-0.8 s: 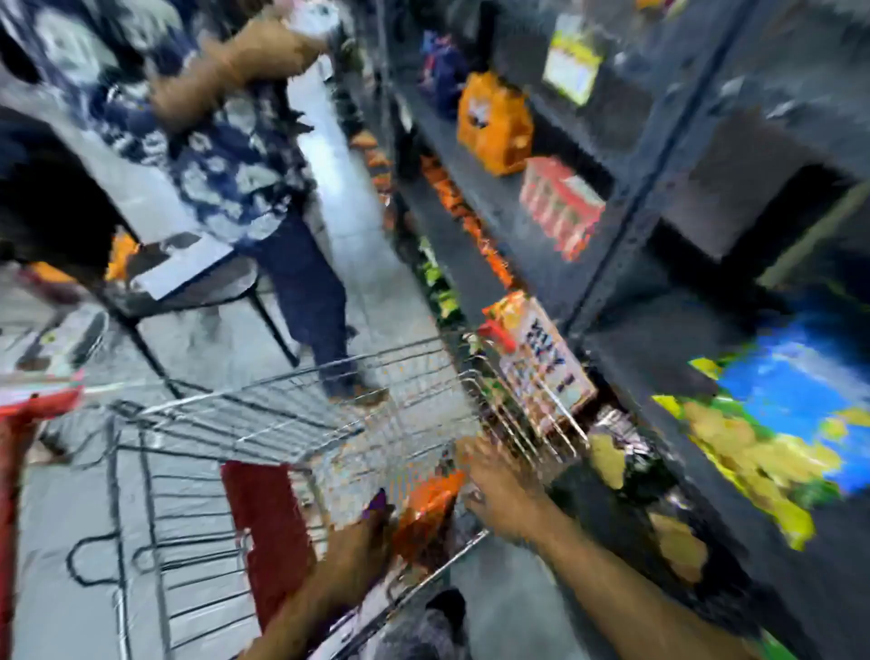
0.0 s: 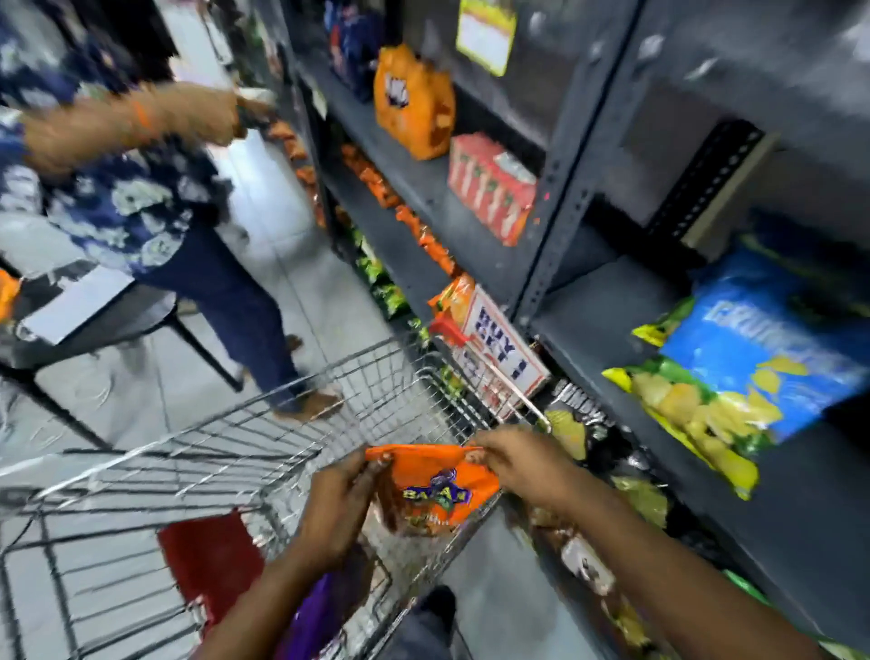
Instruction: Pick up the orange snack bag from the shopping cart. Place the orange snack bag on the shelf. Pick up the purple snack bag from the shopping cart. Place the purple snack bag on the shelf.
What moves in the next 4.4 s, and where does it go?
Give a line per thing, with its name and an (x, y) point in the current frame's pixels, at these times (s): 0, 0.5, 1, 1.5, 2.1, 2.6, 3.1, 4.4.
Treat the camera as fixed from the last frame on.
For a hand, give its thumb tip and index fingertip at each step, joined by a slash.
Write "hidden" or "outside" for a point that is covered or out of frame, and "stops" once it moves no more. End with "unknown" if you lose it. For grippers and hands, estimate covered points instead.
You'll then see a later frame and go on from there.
purple Balaji Aloo Sev bag: (326, 606) hidden hidden hidden hidden (322, 570) (350, 540) hidden

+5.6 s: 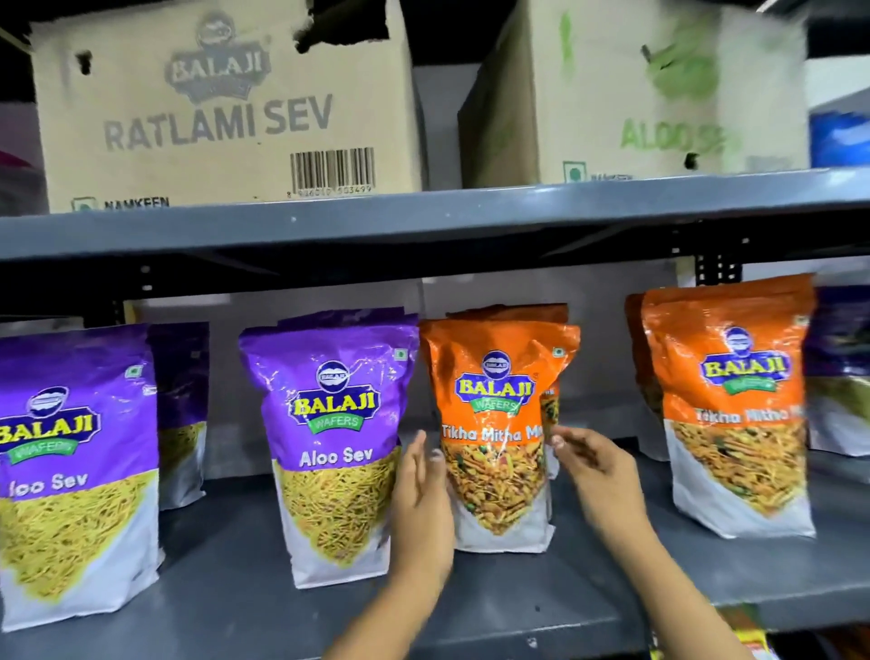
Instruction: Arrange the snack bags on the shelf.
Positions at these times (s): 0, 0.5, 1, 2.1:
orange Balaji snack bag: (498, 433) (501, 436) (516, 434) (537, 436)
left hand: (439, 453)/(431, 428) (437, 455)/(455, 462) (451, 459)/(468, 466) (311, 531)/(305, 497)
right hand: (557, 446)/(548, 437) (563, 439)/(552, 444) (590, 443)/(575, 449) (354, 547)/(382, 481)

